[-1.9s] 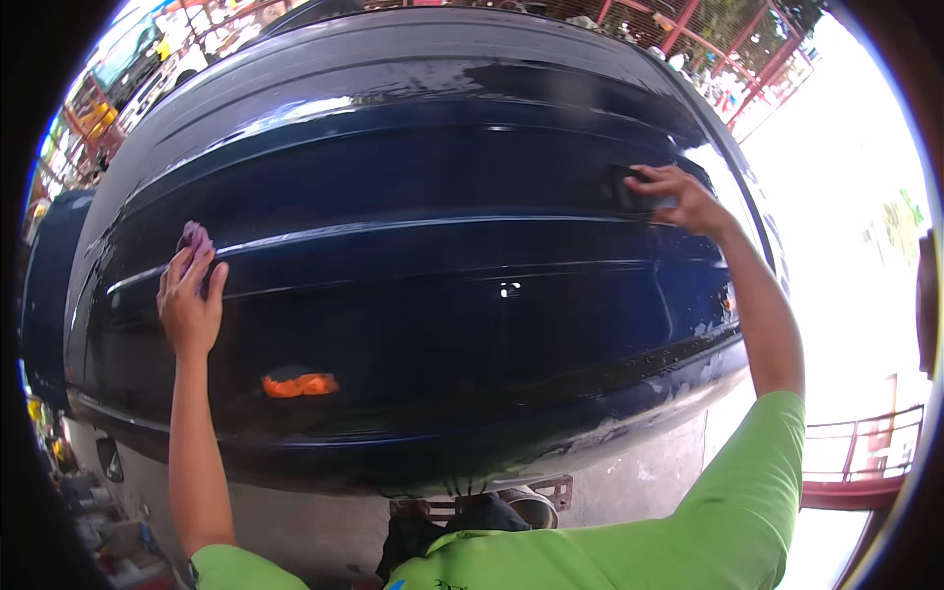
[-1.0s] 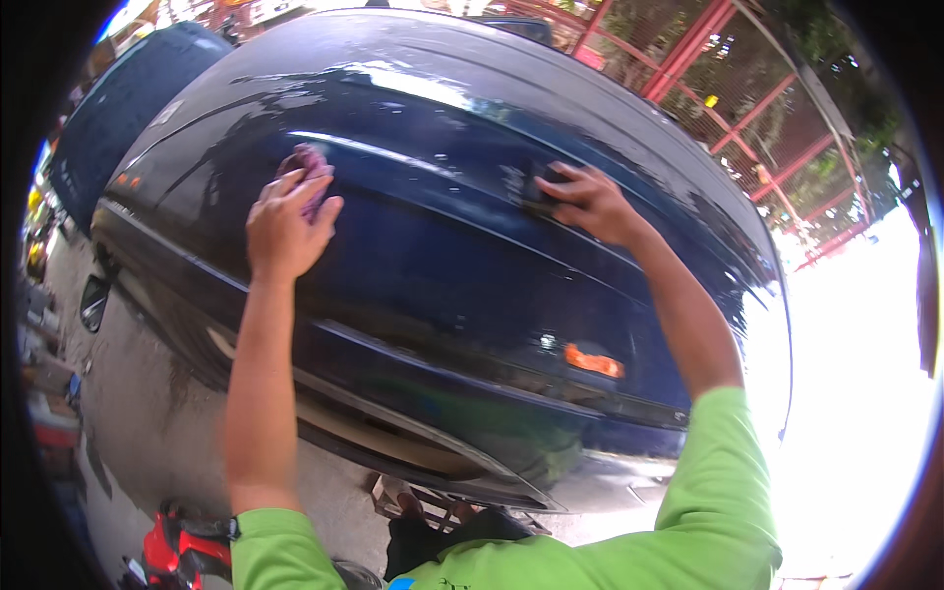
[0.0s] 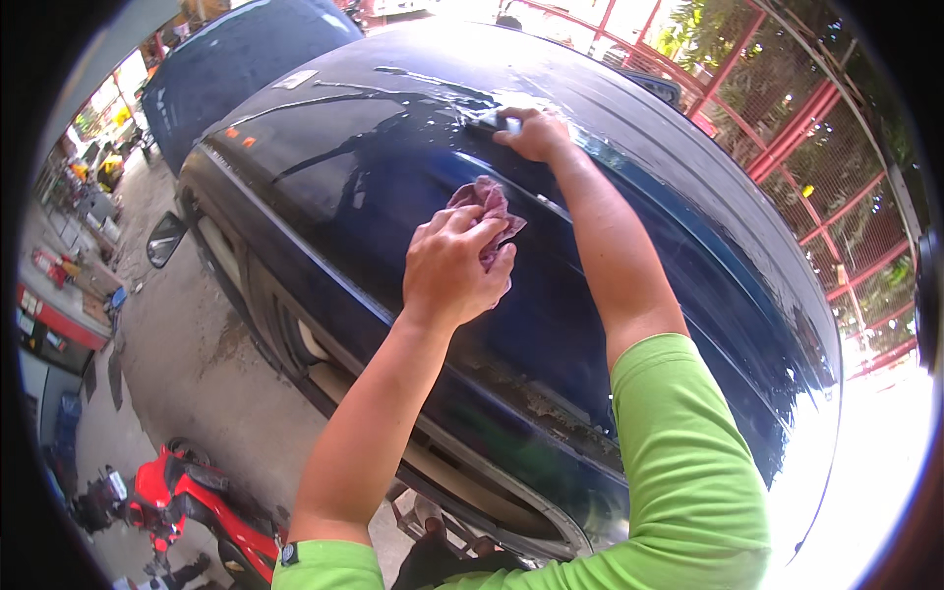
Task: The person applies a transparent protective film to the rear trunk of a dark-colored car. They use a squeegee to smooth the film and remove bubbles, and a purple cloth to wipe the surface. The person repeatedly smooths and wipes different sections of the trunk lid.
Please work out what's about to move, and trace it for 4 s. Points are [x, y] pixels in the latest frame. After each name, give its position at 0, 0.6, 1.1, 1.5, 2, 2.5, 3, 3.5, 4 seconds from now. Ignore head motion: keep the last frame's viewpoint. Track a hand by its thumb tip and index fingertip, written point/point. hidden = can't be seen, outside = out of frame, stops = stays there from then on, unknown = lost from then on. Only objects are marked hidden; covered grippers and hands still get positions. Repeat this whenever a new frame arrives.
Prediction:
purple cloth: [485, 214] [464, 198] [515, 197] [536, 217] [526, 204] [521, 224] [523, 201] [527, 239] [794, 450]
black squeegee block: [490, 122] [620, 194] [744, 314] [485, 124] [746, 342] [567, 189] [583, 183] [764, 356] [755, 346]
left hand: [508, 250]/[502, 220] [517, 256]/[510, 226] [501, 251]/[491, 225] [486, 239]/[481, 219] [502, 243]/[489, 218] [498, 231]/[485, 210] [501, 237]/[488, 214] [467, 213]/[456, 175] [734, 366]/[740, 329]
right hand: [503, 146]/[508, 120] [621, 220]/[622, 179] [736, 336]/[740, 293] [489, 142]/[492, 116] [732, 365]/[736, 322] [581, 218]/[574, 181] [594, 212]/[591, 176] [754, 370]/[767, 343] [746, 374]/[758, 337]

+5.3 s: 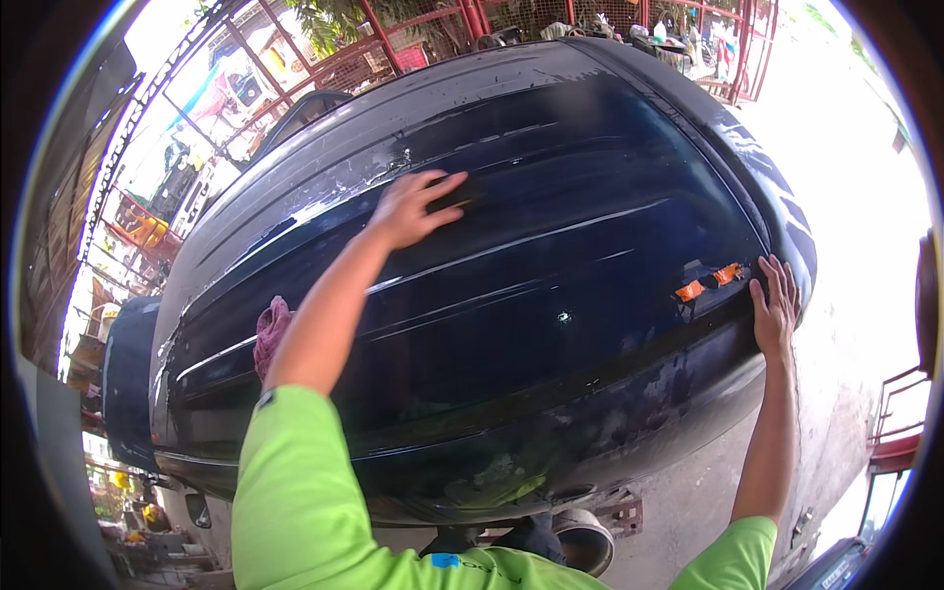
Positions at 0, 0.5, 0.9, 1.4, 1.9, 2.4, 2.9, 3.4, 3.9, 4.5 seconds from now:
black squeegee block: [450, 196] [642, 155] [363, 259] [671, 174] [476, 216] [440, 227] [668, 171] [358, 262] [597, 185] [668, 168]
left hand: [457, 217]/[463, 176] [634, 171]/[634, 140] [364, 284]/[373, 244] [655, 194]/[672, 176] [467, 243]/[491, 216] [428, 260]/[445, 234] [662, 193]/[680, 181] [361, 293]/[374, 268] [578, 210]/[605, 195] [644, 185]/[665, 173]

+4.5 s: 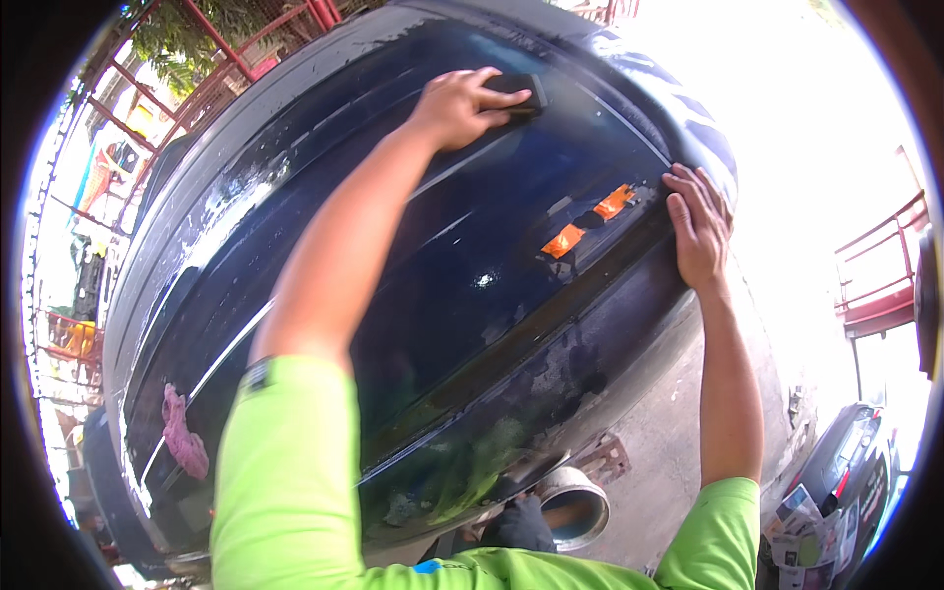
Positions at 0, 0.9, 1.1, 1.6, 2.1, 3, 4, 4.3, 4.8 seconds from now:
purple cloth: [183, 435] [183, 435] [183, 435] [183, 435] [183, 435] [198, 484] [197, 536] stops
black squeegee block: [515, 96] [506, 101] [311, 229] [179, 340] [321, 363] [533, 80] [140, 434] [141, 421] [328, 152]
black sheet with yellow backing: hidden hidden hidden hidden [276, 443] [164, 463] [162, 532] stops
left hand: [489, 125]/[512, 103] [513, 132]/[524, 109] [321, 265]/[328, 233] [207, 355]/[177, 324] [322, 415]/[275, 365] [181, 474]/[168, 464] [186, 534]/[178, 528] stops
right hand: [671, 195]/[671, 177] [681, 196]/[678, 176] [687, 193]/[683, 174] [645, 195]/[646, 175] [321, 366]/[332, 315] [532, 98]/[547, 55] [143, 446]/[139, 429] [156, 424]/[137, 408] [336, 178]/[344, 145]

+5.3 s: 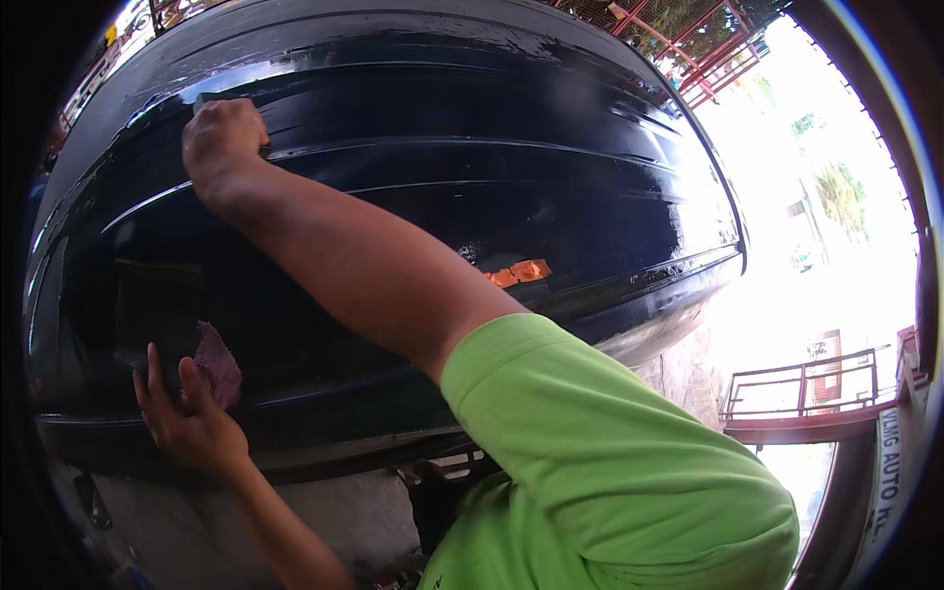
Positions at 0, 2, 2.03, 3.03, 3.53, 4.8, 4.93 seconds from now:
purple cloth: [215, 367] [248, 389] [252, 386] [295, 332] stops
black squeegee block: [221, 111] [678, 270] [678, 270] [680, 255] [680, 247] [697, 210] [700, 231]
black sheet with yellow backing: [158, 313] [215, 292] [218, 289] [619, 155] [370, 204] [744, 246] [736, 259]
left hand: [180, 360]/[152, 347] [193, 375]/[158, 353] [195, 373]/[160, 350] [657, 194]/[645, 157] [292, 249]/[227, 221] [684, 221]/[682, 186] [693, 229]/[690, 206]
right hand: [219, 136]/[232, 128] [677, 290]/[689, 263] [677, 290]/[689, 263] [680, 275]/[689, 252] [679, 267]/[694, 244] [698, 237]/[677, 218] [696, 251]/[688, 226]

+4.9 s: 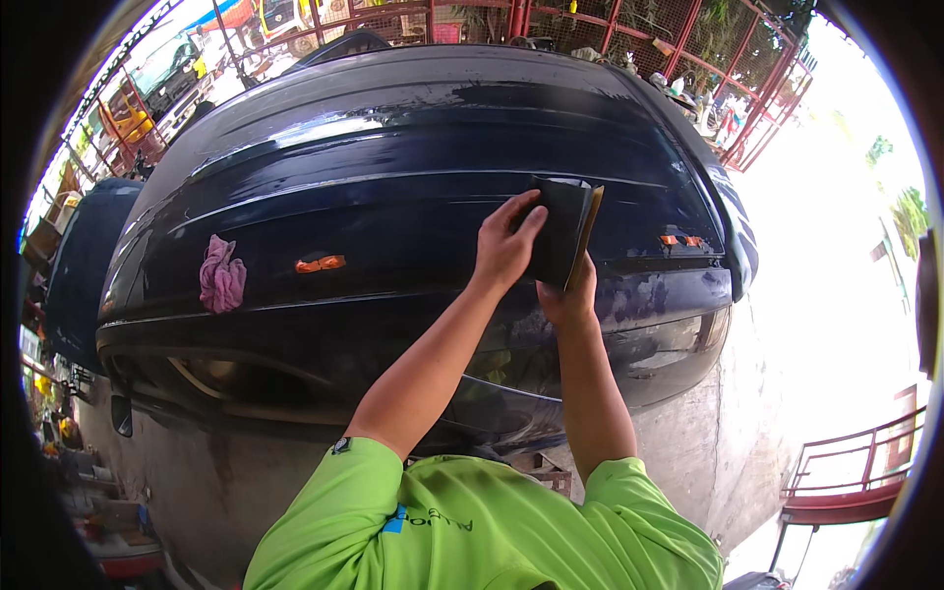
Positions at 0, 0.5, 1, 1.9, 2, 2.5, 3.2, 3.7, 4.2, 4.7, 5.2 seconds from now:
purple cloth: [221, 276] [221, 276] [221, 276] [266, 270] [420, 357] [509, 494] [535, 505] [489, 265] [243, 187] [531, 145] [370, 143]
black squeegee block: [572, 221] [525, 222] [451, 267] [527, 537] [511, 537] [515, 509] [513, 520] [582, 314] [538, 201] [585, 209] [636, 165]
black sheet with yellow backing: [562, 233] [485, 235] [419, 279] [529, 541] [516, 540] hidden hidden [575, 321] [524, 202] [577, 200] [634, 160]
left hand: [539, 216]/[541, 193] [477, 209]/[509, 205] [442, 261]/[478, 231] [278, 258]/[268, 252] [418, 347]/[411, 326] [510, 499]/[518, 488] [538, 508]/[539, 501] [493, 261]/[502, 249] [256, 183]/[241, 169] [573, 171]/[555, 142] [370, 163]/[357, 141]
right hand: [562, 244]/[558, 219] [511, 250]/[518, 220] [454, 275]/[454, 250] [544, 531]/[541, 528] [531, 530]/[526, 527] [502, 501]/[520, 504] [526, 516]/[521, 515] [583, 300]/[615, 282] [528, 225]/[536, 191] [561, 220]/[596, 199] [644, 186]/[628, 149]

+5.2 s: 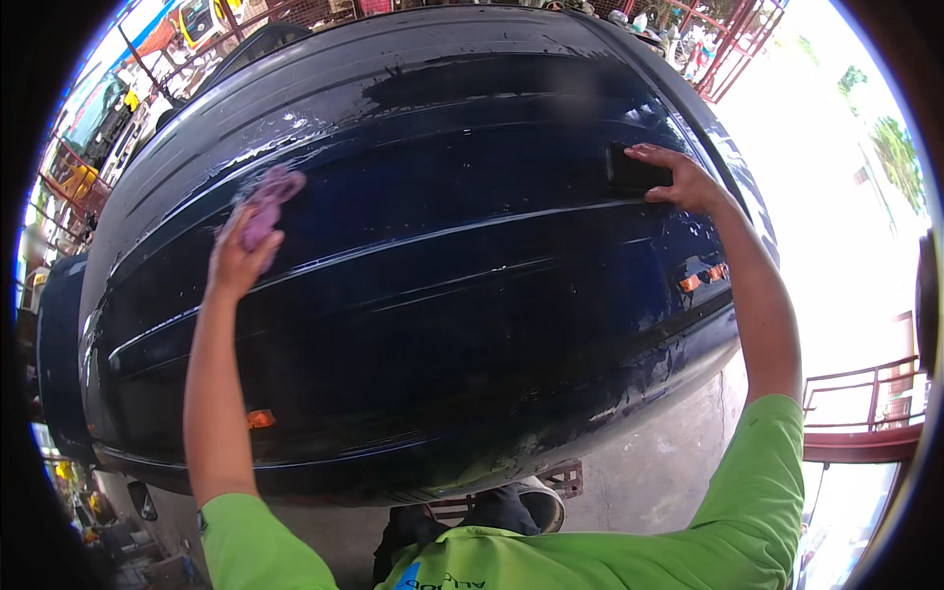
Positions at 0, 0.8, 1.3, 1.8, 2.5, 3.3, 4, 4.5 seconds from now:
purple cloth: [268, 209] [174, 273] [174, 275] [159, 298] stops
black squeegee block: [637, 170] [551, 179] [251, 259] [264, 256] [249, 254] [197, 280] [207, 272] [227, 252]
black sheet with yellow backing: [637, 170] [551, 179] [251, 259] [264, 256] [249, 254] [197, 280] [207, 272] [227, 252]
left hand: [276, 236]/[256, 205] [188, 287]/[168, 273] [181, 291]/[162, 274] [168, 311]/[152, 297] [166, 305]/[151, 297] [156, 307]/[149, 306] [158, 304]/[151, 305] [165, 300]/[153, 301]
right hand: [649, 198]/[625, 147] [577, 209]/[545, 182] [268, 277]/[248, 264] [288, 268]/[261, 256] [266, 271]/[249, 239] [204, 289]/[188, 263] [219, 286]/[201, 261] [243, 265]/[221, 239]

